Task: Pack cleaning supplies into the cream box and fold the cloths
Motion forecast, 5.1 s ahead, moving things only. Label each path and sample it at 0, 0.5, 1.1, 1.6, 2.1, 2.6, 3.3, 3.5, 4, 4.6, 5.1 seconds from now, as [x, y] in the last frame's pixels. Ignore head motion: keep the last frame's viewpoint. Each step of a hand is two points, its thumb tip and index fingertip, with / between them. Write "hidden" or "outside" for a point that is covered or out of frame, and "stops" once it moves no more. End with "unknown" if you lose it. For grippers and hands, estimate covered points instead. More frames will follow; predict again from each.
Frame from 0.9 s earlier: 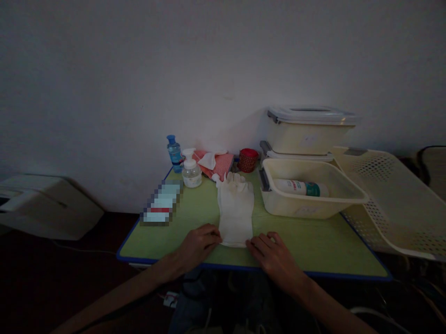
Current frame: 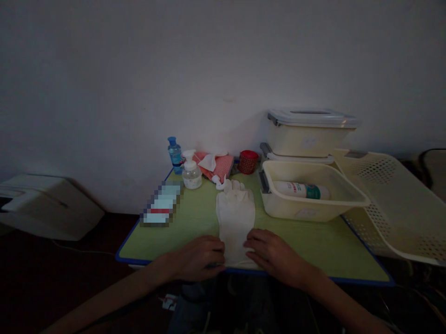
left hand: [222, 266]/[220, 268] [224, 254]/[222, 258] [219, 196]/[218, 198] [219, 196]/[220, 198] [219, 195]/[220, 197] [217, 196]/[217, 197] [217, 198]/[219, 197] [217, 198]/[220, 192] [215, 198]/[219, 189] [214, 198]/[218, 196] [228, 204]/[233, 206]
right hand: [248, 252]/[245, 251] [230, 226]/[231, 226] [225, 238]/[228, 240] [221, 257]/[224, 257] [222, 254]/[228, 257] [221, 256]/[226, 258] [221, 257]/[224, 257] [222, 256]/[225, 257] [221, 256]/[224, 255] [220, 259]/[219, 235] [220, 259]/[219, 235]

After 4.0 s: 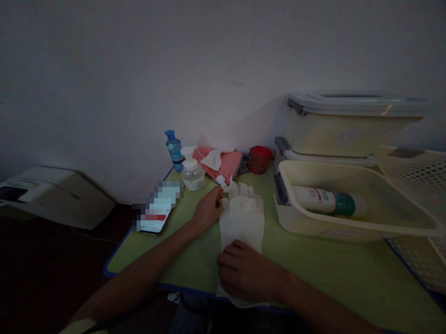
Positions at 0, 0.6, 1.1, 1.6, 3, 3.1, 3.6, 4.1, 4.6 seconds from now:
left hand: [219, 203]/[224, 192] [218, 202]/[222, 200] [234, 212]/[239, 214] [233, 213]/[236, 197] [234, 188]/[235, 187] [234, 188]/[235, 189] [249, 209]/[251, 197] [246, 194]/[251, 189] [242, 192]/[245, 190]
right hand: [222, 281]/[226, 278] [221, 285]/[222, 250] stops

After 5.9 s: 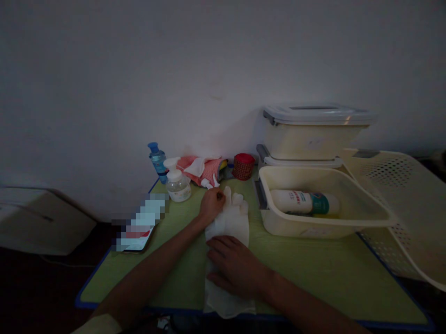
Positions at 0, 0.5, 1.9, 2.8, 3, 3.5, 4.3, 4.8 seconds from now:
left hand: [222, 195]/[223, 198] [223, 197]/[226, 199] [231, 194]/[236, 193] [239, 200]/[243, 199] [238, 201]/[244, 200] [237, 201]/[242, 202] [246, 202]/[247, 203] [247, 192]/[246, 199]
right hand: [209, 279]/[209, 259] [206, 296]/[203, 265] [207, 301]/[201, 267] stops

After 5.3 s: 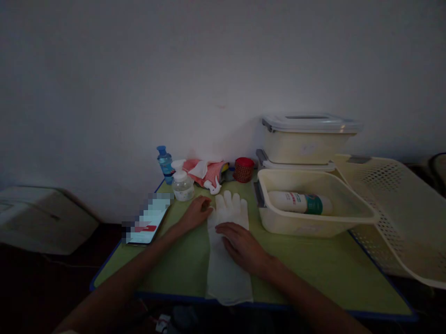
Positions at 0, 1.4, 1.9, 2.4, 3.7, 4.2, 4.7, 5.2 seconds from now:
left hand: [211, 207]/[212, 202] [218, 219]/[213, 220] [223, 231]/[219, 233] [219, 236]/[224, 222] [217, 237]/[219, 235] [217, 237]/[219, 235] [217, 237]/[220, 235] [210, 254]/[217, 247]
right hand: [224, 240]/[213, 234] [219, 216]/[217, 208] [220, 216]/[216, 207] [220, 216]/[216, 207] [229, 302]/[228, 295] [232, 293]/[233, 296] [229, 294]/[231, 294] [221, 317]/[228, 324]

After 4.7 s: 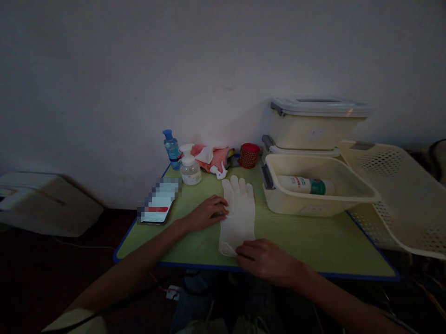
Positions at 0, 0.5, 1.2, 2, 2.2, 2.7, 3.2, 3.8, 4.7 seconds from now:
white rubber gloves: [238, 218] [237, 227] [239, 219] [238, 210] [238, 209] [237, 206] stops
left hand: [227, 217]/[229, 215] [221, 231]/[227, 225] [214, 242]/[222, 240] [226, 210]/[225, 206] [226, 209]/[226, 206] [225, 209]/[223, 207] [224, 212]/[223, 199] [224, 214]/[235, 204] [227, 218]/[236, 204]
right hand: [240, 262]/[241, 263] [235, 279]/[242, 284] [248, 222]/[242, 223] [242, 187]/[237, 189] [247, 188]/[237, 187] [247, 186]/[233, 182] [241, 190]/[229, 186] [239, 191]/[229, 187] [252, 226]/[249, 227]

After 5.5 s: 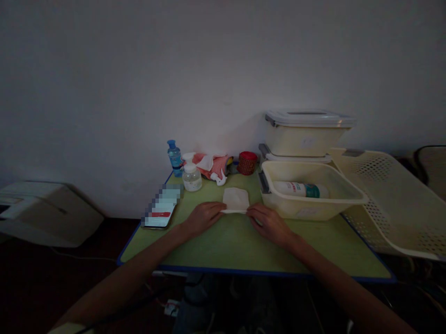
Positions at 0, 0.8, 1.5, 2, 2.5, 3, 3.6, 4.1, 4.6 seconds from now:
white rubber gloves: [236, 201] [237, 245] [233, 223] stops
left hand: [222, 212]/[227, 209] [218, 217]/[220, 219] [216, 200]/[219, 194] [229, 228]/[231, 203] [223, 242]/[231, 203] [219, 242]/[226, 198] [218, 240]/[225, 196] [219, 240]/[227, 203] [230, 211]/[236, 199]
right hand: [251, 215]/[245, 218] [256, 216]/[248, 217] [243, 202]/[236, 202] [228, 225]/[232, 224] [226, 235]/[229, 231] [225, 229]/[228, 231] [223, 224]/[224, 226] [224, 229]/[223, 229] [237, 234]/[235, 229]

